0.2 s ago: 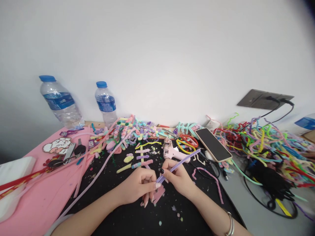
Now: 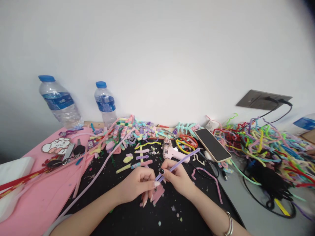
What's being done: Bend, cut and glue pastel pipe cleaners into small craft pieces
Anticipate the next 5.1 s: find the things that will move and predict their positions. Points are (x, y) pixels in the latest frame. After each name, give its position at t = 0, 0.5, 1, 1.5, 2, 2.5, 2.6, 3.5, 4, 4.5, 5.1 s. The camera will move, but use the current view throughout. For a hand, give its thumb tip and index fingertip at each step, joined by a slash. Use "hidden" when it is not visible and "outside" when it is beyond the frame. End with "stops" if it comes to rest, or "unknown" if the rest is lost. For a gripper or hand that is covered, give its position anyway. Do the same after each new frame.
purple pipe cleaner: (173, 167) (170, 166) (162, 174) (163, 178) (163, 172) (162, 172) (163, 172) (162, 170) (162, 171) (162, 170) (159, 170)
left hand: (161, 183)/(151, 188) (160, 180)/(150, 186) (161, 186)/(155, 197) (162, 195)/(154, 203) (157, 173)/(148, 184) (156, 176)/(156, 170) (156, 175)/(156, 170) (154, 172)/(156, 166) (151, 168)/(153, 172) (154, 170)/(156, 167) (154, 165)/(154, 160)
right hand: (160, 169)/(164, 175) (163, 163)/(164, 167) (155, 179)/(162, 176) (153, 189)/(161, 183) (161, 168)/(167, 176) (160, 167)/(166, 175) (159, 167)/(166, 175) (160, 164)/(164, 172) (159, 168)/(163, 175) (158, 167)/(163, 172) (159, 168)/(164, 175)

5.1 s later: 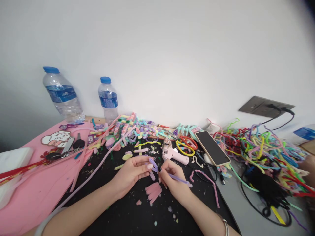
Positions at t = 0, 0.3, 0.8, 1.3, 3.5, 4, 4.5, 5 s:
purple pipe cleaner: (158, 170) (157, 173) (156, 176) (155, 166) (151, 160) (148, 163) (151, 161) (151, 167)
left hand: (153, 164)/(154, 160) (152, 162)/(151, 171) (156, 166)/(155, 174) (154, 163)/(151, 176) (157, 163)/(152, 170) (152, 170)/(146, 172) (152, 161)/(152, 168) (151, 156)/(151, 166)
right hand: (159, 168)/(163, 176) (158, 175)/(161, 182) (155, 177)/(159, 183) (160, 172)/(164, 180) unknown

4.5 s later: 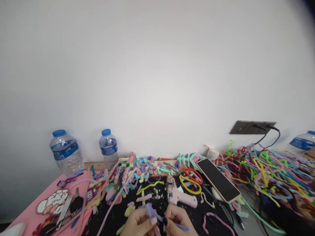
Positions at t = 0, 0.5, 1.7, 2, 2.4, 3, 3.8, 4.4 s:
purple pipe cleaner: (155, 215) (155, 224) outside (167, 221) (165, 221) (164, 232) outside (157, 233)
left hand: (155, 216)/(157, 222) (154, 212)/(156, 223) outside (167, 235)/outside (161, 228)/outside outside outside (160, 228)/(159, 235)
right hand: (164, 218)/(169, 226) (163, 231)/outside outside (168, 213)/(171, 226) (165, 216)/(170, 232) (167, 223)/(167, 232) (161, 231)/outside (162, 225)/outside

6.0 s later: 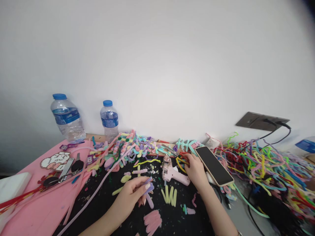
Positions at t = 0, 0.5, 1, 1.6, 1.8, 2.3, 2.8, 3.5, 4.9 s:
purple pipe cleaner: (149, 187) (142, 180) (141, 177) (141, 179) (141, 179) (143, 180) (152, 192) (147, 204) (149, 202)
scissors with red and yellow handles: (180, 158) (183, 157) (172, 177) (163, 187) (163, 187) (173, 177) (189, 159) (188, 158) (182, 155)
left hand: (151, 182)/(152, 180) (148, 176)/(149, 175) (144, 175)/(146, 183) (145, 181)/(143, 195) (146, 181)/(142, 196) (145, 179)/(147, 191) (150, 190)/(152, 193) (146, 185)/(152, 186) (147, 201)/(149, 203)
right hand: (189, 164)/(184, 155) (191, 162)/(189, 157) (176, 184)/(175, 175) (168, 197)/(170, 190) (168, 197)/(171, 192) (171, 186)/(177, 189) (194, 165)/(193, 157) (193, 162)/(193, 156) (191, 162)/(188, 154)

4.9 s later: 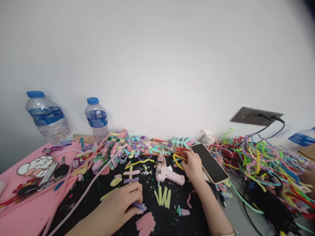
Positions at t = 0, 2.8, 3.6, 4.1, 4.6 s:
purple pipe cleaner: (140, 207) (133, 177) (134, 174) (144, 189) (145, 190)
scissors with red and yellow handles: (176, 153) hidden hidden (174, 180) (163, 186)
left hand: (137, 205)/(139, 208) (130, 180)/(128, 188) (133, 178)/(127, 186) (141, 188)/(135, 194) (142, 187)/(136, 195)

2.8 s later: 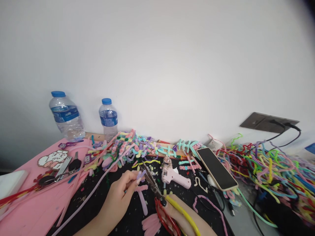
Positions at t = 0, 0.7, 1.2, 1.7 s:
purple pipe cleaner: (141, 176) (142, 173) (152, 189) (152, 189)
scissors with red and yellow handles: hidden hidden (182, 183) (170, 187)
left hand: (138, 179)/(136, 186) (141, 177)/(136, 185) (149, 187)/(142, 193) (150, 187)/(143, 193)

